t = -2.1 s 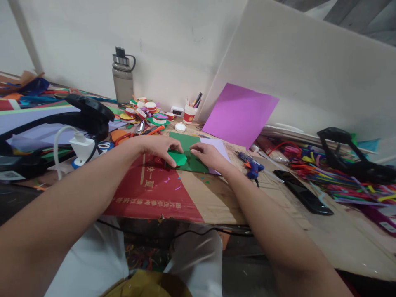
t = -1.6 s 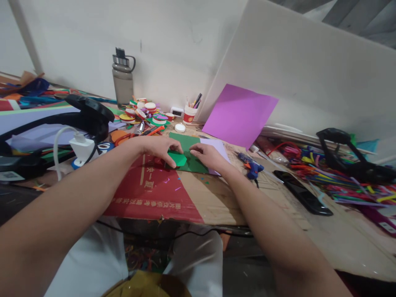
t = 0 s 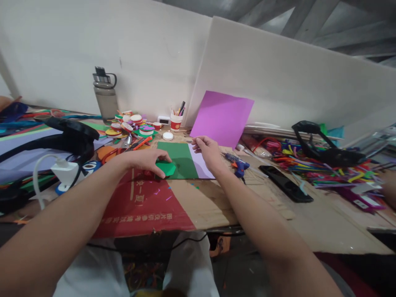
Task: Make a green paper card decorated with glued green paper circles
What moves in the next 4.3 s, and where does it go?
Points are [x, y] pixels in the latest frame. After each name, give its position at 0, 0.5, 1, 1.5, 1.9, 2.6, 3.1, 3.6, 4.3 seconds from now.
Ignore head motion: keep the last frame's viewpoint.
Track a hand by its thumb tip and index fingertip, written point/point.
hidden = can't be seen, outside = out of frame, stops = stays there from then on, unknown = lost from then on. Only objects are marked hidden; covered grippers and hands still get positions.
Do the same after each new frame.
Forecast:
left hand: [163, 177]/[170, 163] [164, 176]/[170, 162] [163, 176]/[169, 162] [163, 175]/[169, 161] [162, 176]/[169, 162] [161, 177]/[168, 163] [162, 178]/[169, 164] [163, 180]/[169, 166] [174, 172]/[174, 154]
right hand: [197, 139]/[193, 141] [199, 140]/[197, 137] [188, 148]/[185, 147] [175, 162]/[173, 159] [174, 163]/[172, 159] [174, 163]/[172, 154] [174, 164]/[172, 156] [177, 159]/[173, 156] [154, 145]/[150, 140]

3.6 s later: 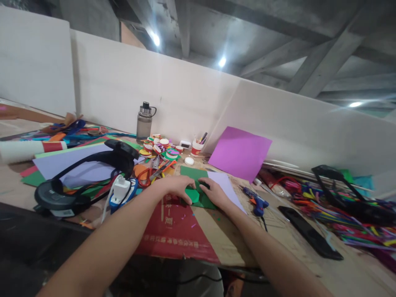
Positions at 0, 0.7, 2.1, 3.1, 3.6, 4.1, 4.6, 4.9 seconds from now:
green-topped paper cup ring: [192, 196] hidden [194, 175] [193, 161] [185, 169] stops
left hand: [190, 204]/[195, 190] [200, 197]/[199, 180] [192, 163]/[196, 174] [191, 172]/[189, 175] [185, 165]/[186, 166] [181, 163]/[183, 165] [179, 161]/[183, 162] [179, 160]/[183, 162]
right hand: [201, 185]/[197, 181] [190, 172]/[186, 167] [200, 172]/[198, 174] [198, 156]/[199, 162] [190, 157]/[190, 157] [186, 160]/[188, 154] [186, 169]/[187, 161] [186, 168]/[187, 160]

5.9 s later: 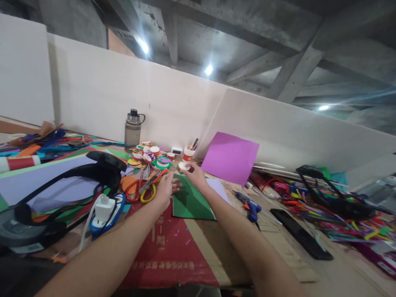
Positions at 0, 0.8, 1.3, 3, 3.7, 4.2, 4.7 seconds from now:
large green paper circle: [163, 163] hidden hidden [179, 181] stops
small purple paper circle: [165, 160] hidden hidden [180, 186] [182, 191] [182, 189] [181, 188]
left hand: [173, 172]/[176, 174] [179, 182]/[182, 181] [180, 183]/[182, 182] [174, 174]/[178, 175] [183, 182]/[183, 177] [180, 179]/[183, 176] [180, 181]/[179, 178]
right hand: [181, 169]/[185, 167] [165, 167]/[157, 151] [167, 168]/[158, 157] [179, 196]/[169, 174] [191, 177]/[189, 176] [185, 183]/[186, 177] [176, 193]/[177, 175]

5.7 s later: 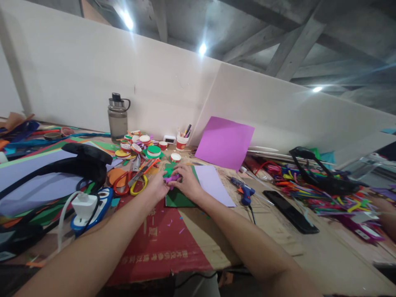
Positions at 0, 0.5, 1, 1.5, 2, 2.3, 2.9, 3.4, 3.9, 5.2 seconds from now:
small purple paper circle: [173, 178] [174, 180] [173, 182] [172, 180] [172, 182] [171, 183] [170, 183] [170, 183] [166, 178] [175, 161]
right hand: [168, 182]/[171, 177] [169, 182]/[173, 180] [171, 176]/[176, 178] [179, 168]/[183, 169] [179, 156]/[182, 156] [176, 155]/[176, 154] [173, 152]/[174, 150] [177, 152]/[176, 153] [167, 164]/[169, 157] [171, 164]/[174, 163]

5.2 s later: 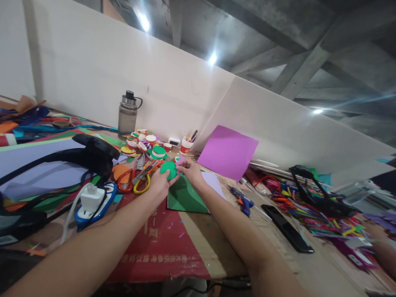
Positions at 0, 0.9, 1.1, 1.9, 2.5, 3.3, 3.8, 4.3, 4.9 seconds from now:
large green paper circle: [168, 170] [172, 170] [176, 169] [186, 171] [178, 170] [183, 170] [178, 169] stops
small green paper circle: hidden hidden hidden hidden [191, 184] [185, 194] stops
left hand: [171, 169]/[170, 165] [177, 170]/[172, 165] [180, 169]/[178, 164] [182, 166]/[183, 166] [180, 167]/[176, 165] [181, 167]/[184, 166] [181, 167]/[176, 165] [174, 160]/[181, 161] [179, 165]/[175, 163]
right hand: [176, 166]/[179, 165] [184, 150]/[179, 154] [183, 166]/[183, 165] [197, 171]/[197, 171] stops

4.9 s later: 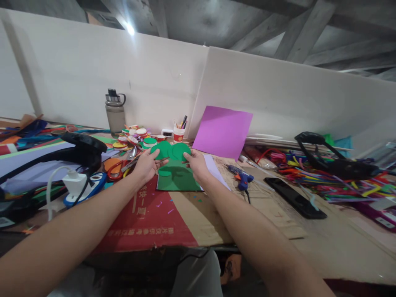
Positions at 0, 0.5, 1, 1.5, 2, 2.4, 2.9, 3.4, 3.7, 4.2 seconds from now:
large green paper circle: [161, 151] [163, 154] [161, 152] [161, 153] [155, 148] [163, 153] [168, 158] [168, 160] [162, 154] [148, 145]
large green paper circle: [180, 152] [178, 154] [182, 151] [181, 151] [196, 142] [184, 149] [178, 157] [170, 160] [162, 154] [148, 145]
left hand: [162, 149]/[159, 148] [167, 155]/[164, 151] [163, 152]/[160, 149] [164, 154]/[160, 151] [157, 149]/[155, 146] [165, 153]/[163, 149] [174, 160]/[173, 154] [175, 161]/[174, 154] [163, 148]/[163, 147] [151, 143]/[153, 142]
right hand: [183, 153]/[183, 153] [181, 154]/[180, 154] [186, 151]/[186, 153] [185, 152]/[185, 153] [199, 144]/[199, 146] [188, 149]/[187, 150] [180, 158]/[179, 157] [175, 161]/[172, 155] [173, 157]/[171, 151] [162, 180]/[161, 170]

